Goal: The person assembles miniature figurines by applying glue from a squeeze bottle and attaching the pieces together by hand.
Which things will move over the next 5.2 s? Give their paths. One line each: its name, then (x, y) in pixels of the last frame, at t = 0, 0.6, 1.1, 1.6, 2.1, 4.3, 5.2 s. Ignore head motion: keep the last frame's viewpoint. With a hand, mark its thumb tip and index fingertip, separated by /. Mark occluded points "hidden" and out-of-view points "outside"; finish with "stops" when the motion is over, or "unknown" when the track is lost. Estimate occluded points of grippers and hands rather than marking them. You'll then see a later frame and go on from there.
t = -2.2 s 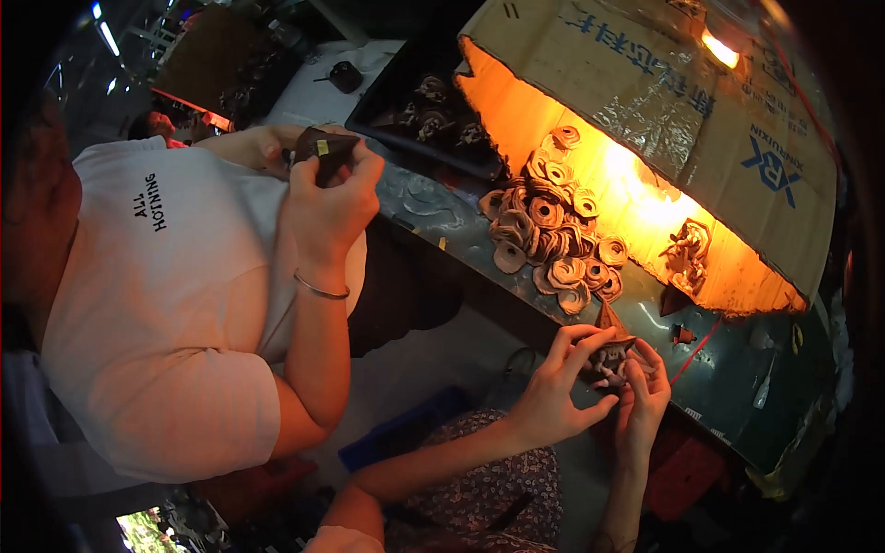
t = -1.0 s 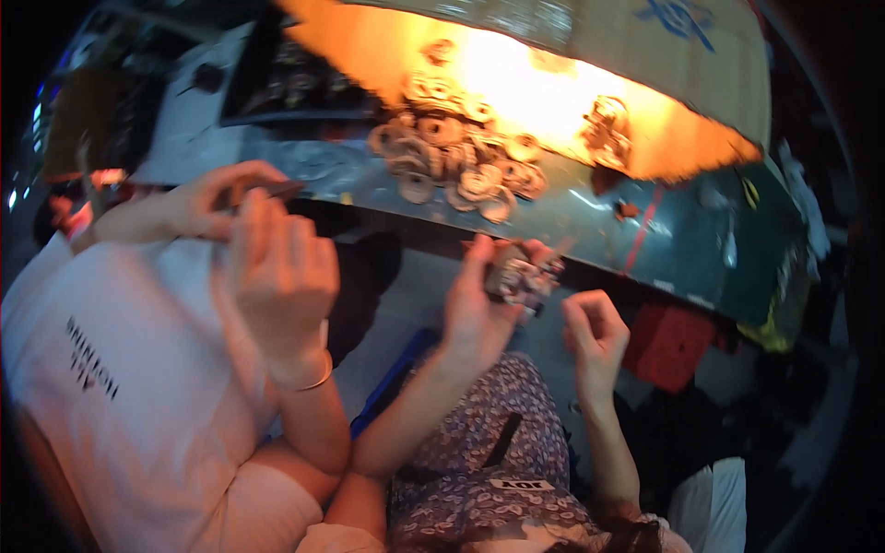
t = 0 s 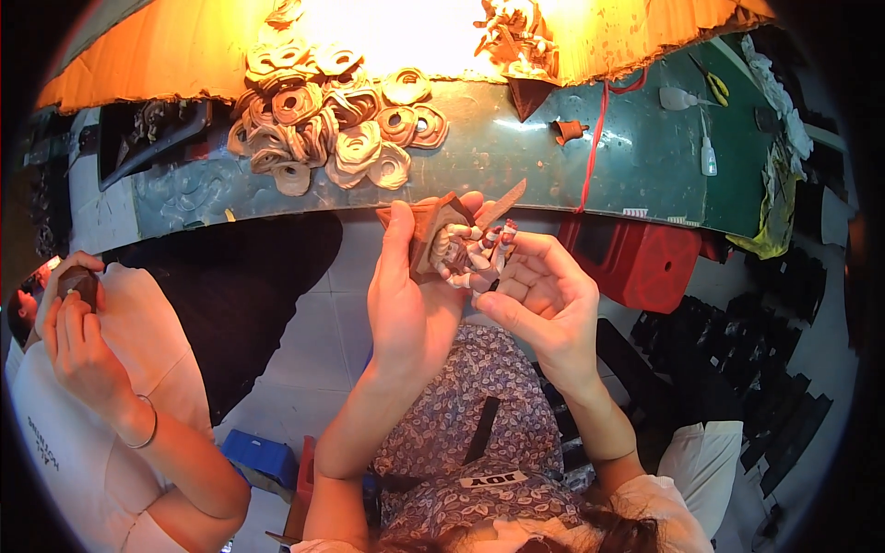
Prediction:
figurine with brown pyramid helmet: (451, 243) (389, 220) (392, 160) (418, 185) (417, 190) (413, 187) (565, 257)
white glue squeeze bottle with long nozzle: (678, 98) (678, 98) (651, 189) (562, 327) (547, 325) (594, 320) (681, 96)
left hand: (388, 210)/(449, 192) (332, 196)/(410, 183) (302, 150)/(402, 115) (321, 161)/(459, 154) (321, 173)/(455, 164) (320, 180)/(438, 147) (457, 221)/(586, 196)
right hand: (484, 298)/(496, 234) (651, 157)/(676, 147) (637, 188)/(640, 146) (537, 364)/(563, 299) (525, 350)/(555, 298) (566, 349)/(579, 300) (618, 355)/(690, 288)

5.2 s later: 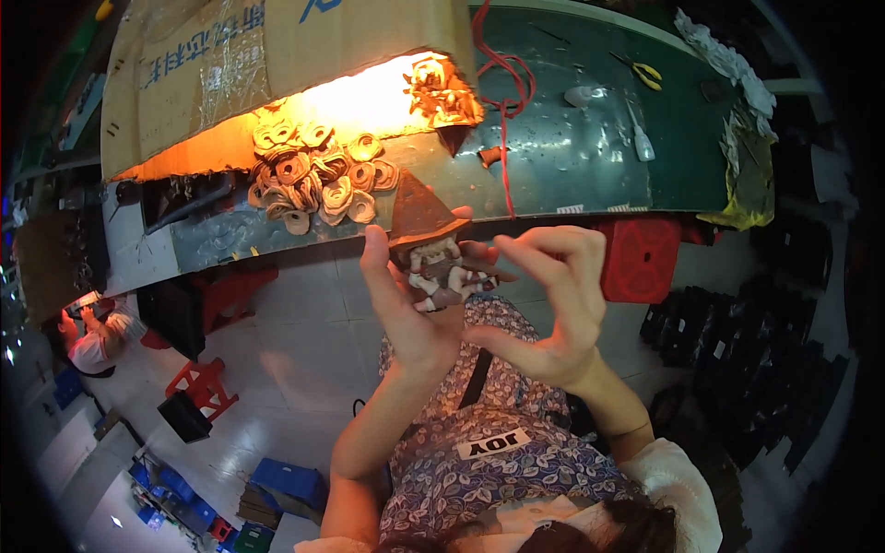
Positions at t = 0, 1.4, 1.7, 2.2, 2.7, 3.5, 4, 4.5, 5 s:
figurine with brown pyramid helmet: (429, 246) (385, 292) (438, 325) (525, 395) (556, 411) (537, 419) (525, 423) (525, 438) (445, 424)
left hand: (358, 236)/(442, 208) (332, 258)/(421, 266) (396, 268)/(475, 291) (530, 339)/(549, 351) (567, 361)/(574, 381) (549, 327)/(550, 348) (523, 378)/(535, 391) (520, 399)/(533, 414) (404, 388)/(469, 390)
right hand: (487, 307)/(515, 247) (384, 361)/(408, 344) (414, 391)/(440, 390) (486, 441)/(517, 448) (526, 449)/(543, 450) (525, 446)/(534, 449) (504, 457)/(524, 459) (501, 467)/(525, 470) (436, 466)/(460, 471)

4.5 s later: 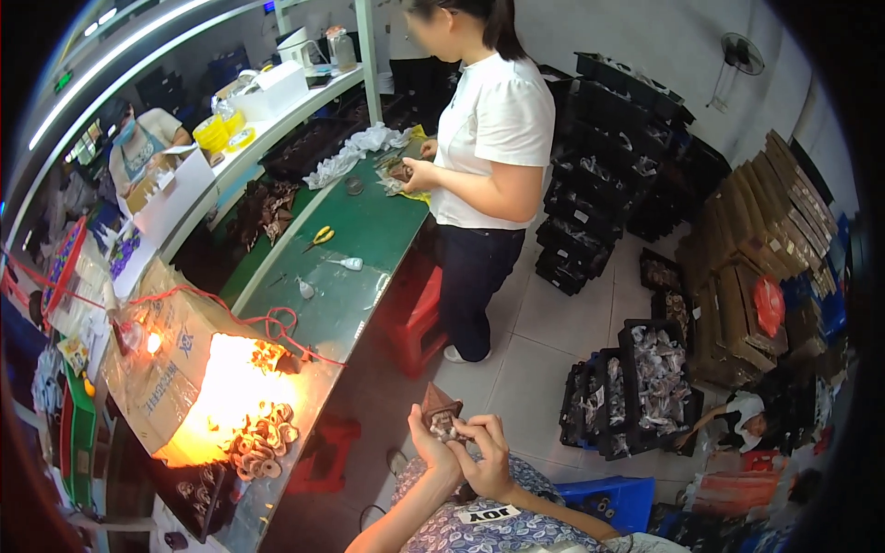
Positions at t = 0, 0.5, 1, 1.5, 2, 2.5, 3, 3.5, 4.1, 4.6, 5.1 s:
figurine with brown pyramid helmet: (440, 415) (347, 439) (279, 473) (258, 498) (251, 513) (247, 508) (352, 417) hidden hidden hidden hidden
left hand: (408, 406)/(439, 405) (319, 443)/(351, 421) (257, 482)/(282, 449) (242, 512)/(254, 476) (241, 528)/(245, 493) (242, 523)/(245, 489) (345, 432)/(340, 420) (363, 409)/(360, 407) (355, 418)/(357, 427) (281, 426)/(267, 425) (388, 462)/(385, 462)
right hand: (454, 442)/(458, 424) (378, 466)/(369, 446) (314, 491)/(289, 475) (292, 511)/(266, 499) (283, 524)/(257, 512) (280, 517)/(241, 493) (361, 416)/(356, 410) (318, 219)/(319, 219) (329, 261)/(335, 270) (354, 469)/(367, 470) (376, 425)/(395, 435)

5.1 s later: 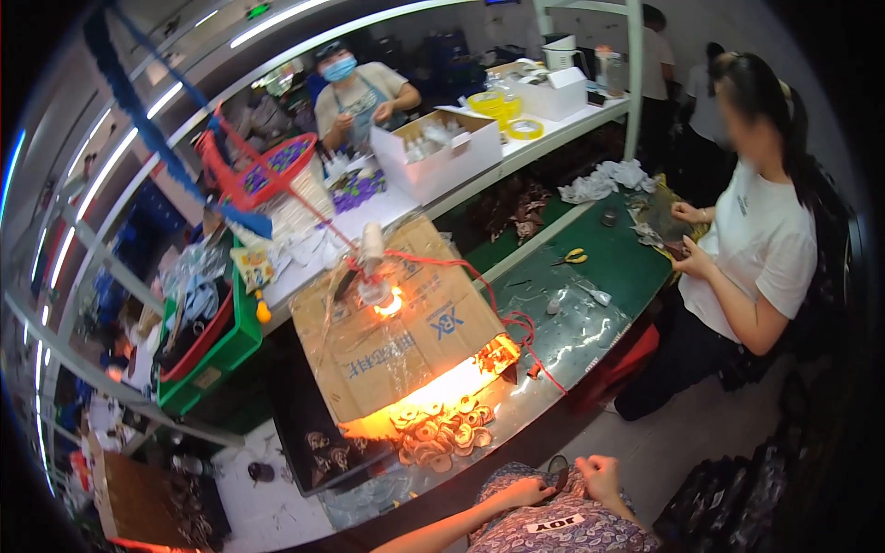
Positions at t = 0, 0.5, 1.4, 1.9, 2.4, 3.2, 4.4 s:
figurine with brown pyramid helmet: hidden hidden hidden (453, 359) (535, 444) (563, 410) (473, 421)
white glue squeeze bottle with long nozzle: (556, 303) (556, 303) (556, 303) (556, 303) (556, 303) (556, 303) (585, 387)
left hand: (556, 495)/(546, 493) (555, 508)/(553, 500) (508, 468)/(505, 459) (459, 362)/(447, 360) (533, 460)/(533, 440) (594, 430)/(553, 400) (456, 440)/(458, 408)
right hand: (578, 462)/(587, 476) (806, 370)/(826, 360) (538, 462)/(543, 443) (559, 457)/(560, 447) (550, 440)/(546, 429) (596, 407)/(593, 392) (582, 402)/(559, 382)

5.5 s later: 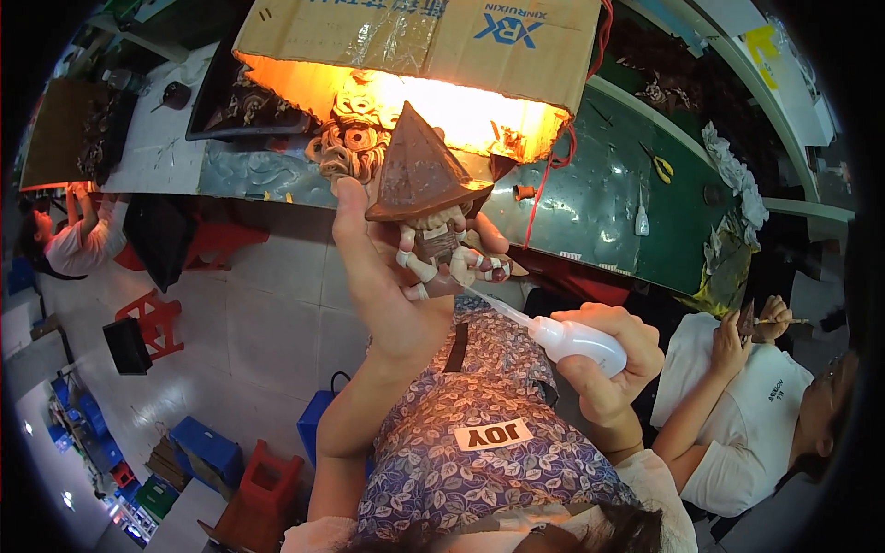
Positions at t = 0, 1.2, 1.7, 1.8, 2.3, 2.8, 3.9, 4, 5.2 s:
figurine with brown pyramid helmet: (429, 207) (432, 214) (434, 214) (435, 213) (436, 212) (436, 210) (405, 219) (403, 220) (511, 242)
white glue squeeze bottle with long nozzle: (578, 344) (581, 347) (584, 348) (585, 347) (585, 346) (585, 343) (615, 184) (609, 169) (609, 155)
left hand: (331, 187)/(455, 175) (340, 201)/(455, 184) (337, 204)/(454, 188) (342, 203)/(457, 188) (343, 198)/(448, 183) (342, 201)/(458, 185) (330, 215)/(392, 164) (342, 213)/(396, 165) (458, 226)/(526, 228)
right hand: (560, 361)/(561, 318) (555, 361)/(566, 328) (556, 360)/(568, 328) (558, 359)/(570, 327) (559, 359)/(570, 327) (558, 356)/(569, 325) (602, 192)/(617, 174) (600, 170)/(613, 161) (519, 319)/(552, 280)

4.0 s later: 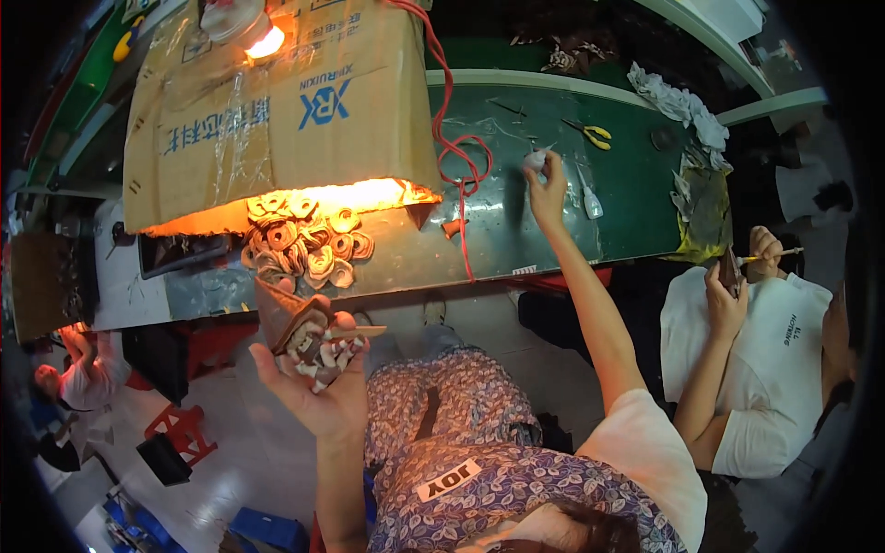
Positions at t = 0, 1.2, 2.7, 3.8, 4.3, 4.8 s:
figurine with brown pyramid helmet: (304, 335) (387, 338) (409, 331) (563, 233) (597, 238) (585, 259)
left hand: (247, 353)/(284, 283) (324, 348)/(403, 313) (353, 338)/(416, 313) (526, 209)/(577, 216) (550, 225)/(593, 207) (547, 238)/(587, 242)
right hand: (526, 167)/(537, 152) (432, 396)/(438, 363) (436, 392)/(451, 359) (568, 291)/(590, 220) (599, 316)/(643, 260) (584, 329)/(611, 300)

